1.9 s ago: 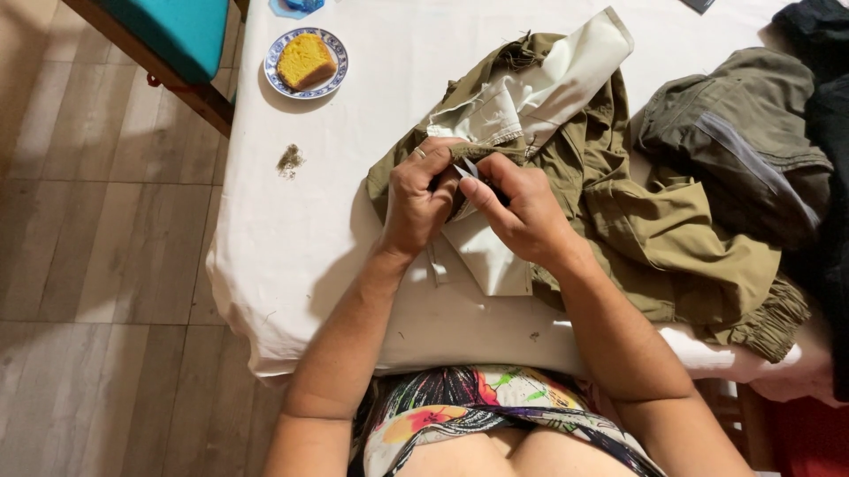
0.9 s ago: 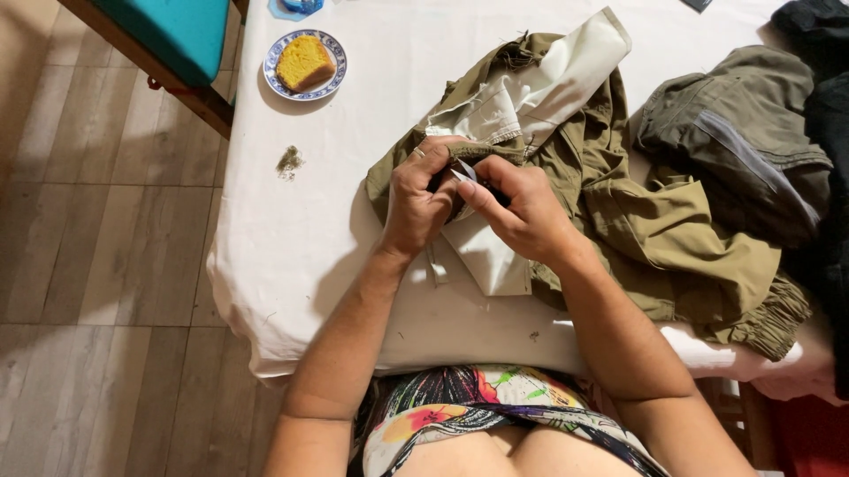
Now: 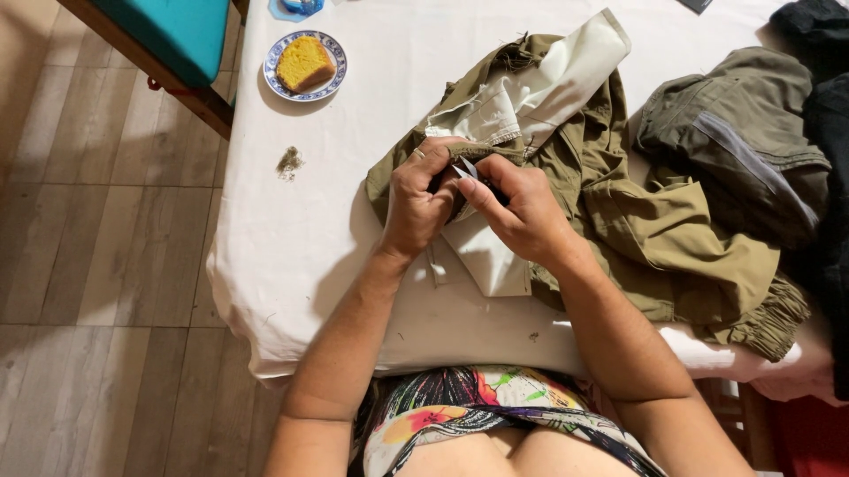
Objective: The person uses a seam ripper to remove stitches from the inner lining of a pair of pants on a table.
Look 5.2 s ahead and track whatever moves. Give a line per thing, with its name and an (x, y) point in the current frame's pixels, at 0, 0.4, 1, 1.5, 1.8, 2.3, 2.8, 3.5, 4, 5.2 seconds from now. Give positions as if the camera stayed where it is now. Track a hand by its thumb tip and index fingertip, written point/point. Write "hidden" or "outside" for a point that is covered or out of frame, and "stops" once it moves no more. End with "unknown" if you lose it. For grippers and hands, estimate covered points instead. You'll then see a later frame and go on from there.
small black thread snips (seam ripper): (479, 182) (479, 181) (482, 197) (502, 155) (487, 171) (487, 174) (498, 169) (515, 173) (486, 173) (486, 173)
left hand: (459, 169)/(476, 151) (463, 168)/(476, 153) (475, 211)/(488, 167) (468, 165)/(473, 149) (467, 164)/(473, 151) (469, 167)/(476, 167) (466, 168)/(476, 155) (468, 173)/(475, 164) (469, 171)/(472, 178) (469, 172)/(473, 185)
right hand: (466, 181)/(474, 189) (464, 183)/(474, 183) (458, 203)/(470, 192) (498, 158)/(485, 165) (477, 171)/(476, 196) (472, 168)/(477, 200) (485, 162)/(484, 191) (490, 160)/(491, 170) (481, 173)/(478, 201) (478, 172)/(476, 200)

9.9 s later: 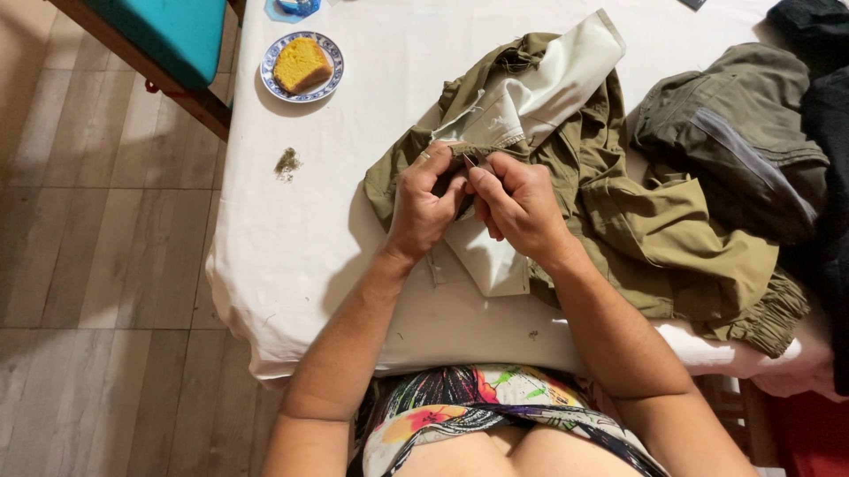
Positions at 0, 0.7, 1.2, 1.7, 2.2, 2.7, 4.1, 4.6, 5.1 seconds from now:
small black thread snips (seam ripper): (483, 172) (484, 173) (484, 173) (484, 172) (484, 172) (485, 171) (488, 165) (507, 160) (523, 161)
right hand: (476, 170)/(471, 196) (476, 170)/(471, 196) (476, 170)/(472, 197) (476, 170)/(472, 197) (476, 169)/(472, 196) (477, 169)/(473, 196) (481, 165)/(470, 188) (490, 157)/(481, 176) (474, 167)/(481, 159)

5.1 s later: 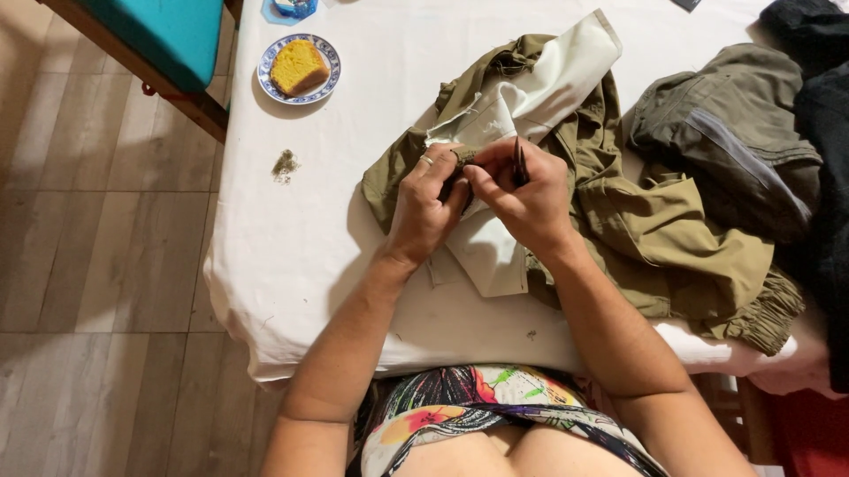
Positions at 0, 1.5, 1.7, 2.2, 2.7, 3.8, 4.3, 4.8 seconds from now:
small black thread snips (seam ripper): (519, 162) (493, 178) (479, 170) stops
left hand: (470, 171)/(470, 164) (447, 153)/(449, 154) (454, 156)/(453, 158) (454, 163)/(459, 156) stops
right hand: (470, 168)/(477, 160) (472, 166)/(458, 166) (479, 168)/(464, 166) stops

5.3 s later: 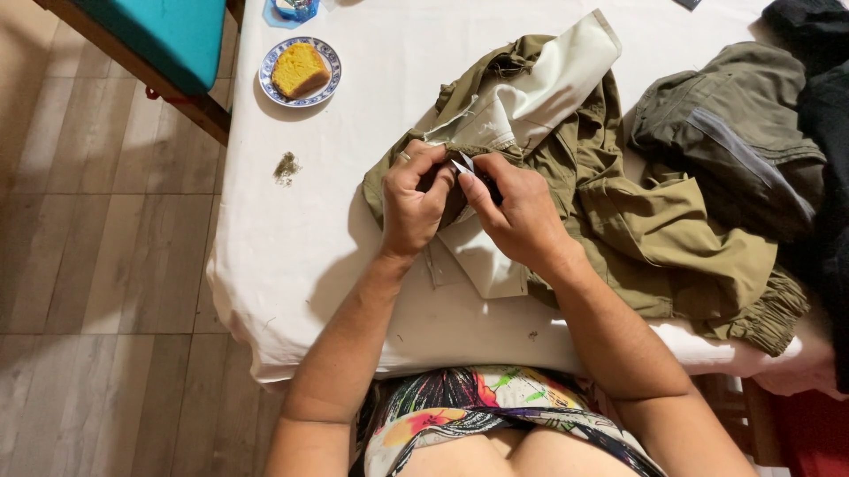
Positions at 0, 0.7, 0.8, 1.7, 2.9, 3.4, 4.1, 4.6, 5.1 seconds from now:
small black thread snips (seam ripper): (479, 176) (481, 176) (480, 176) (482, 174) (518, 169) (513, 157) (511, 158) (523, 154) (492, 183)
right hand: (464, 176)/(469, 168) (469, 171)/(472, 169) (468, 174)/(470, 171) (470, 169)/(471, 170) (521, 140)/(497, 145) (482, 157)/(482, 155) (487, 166)/(489, 163) (500, 151)/(502, 144) (499, 156)/(467, 182)

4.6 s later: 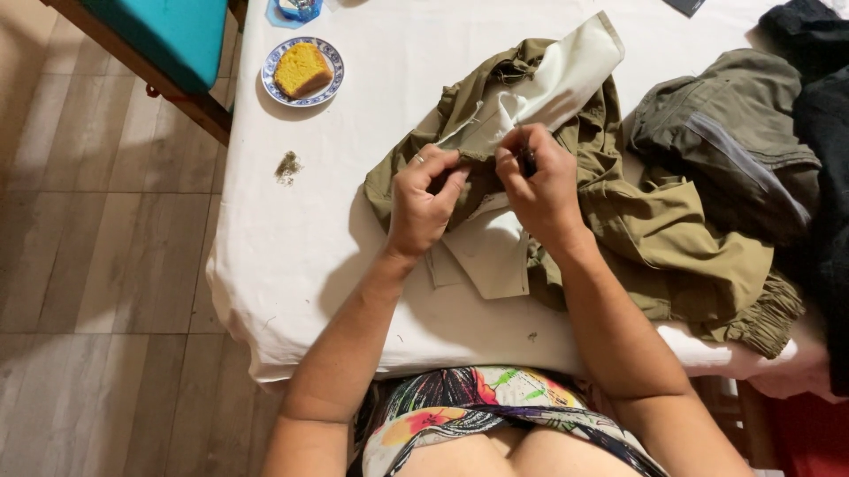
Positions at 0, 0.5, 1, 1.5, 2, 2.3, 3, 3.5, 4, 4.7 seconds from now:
small black thread snips (seam ripper): (525, 155) (495, 184) (490, 186) (489, 185) (490, 184) (488, 183) (483, 178) (484, 177) (486, 184) (502, 157)
right hand: (503, 152)/(504, 146) (502, 157)/(470, 182) (494, 156)/(467, 184) (493, 155)/(468, 181) (494, 154)/(467, 180) (489, 157)/(468, 181) (468, 177)/(479, 176) (469, 176)/(479, 177) (467, 194)/(487, 188) (476, 151)/(480, 148)

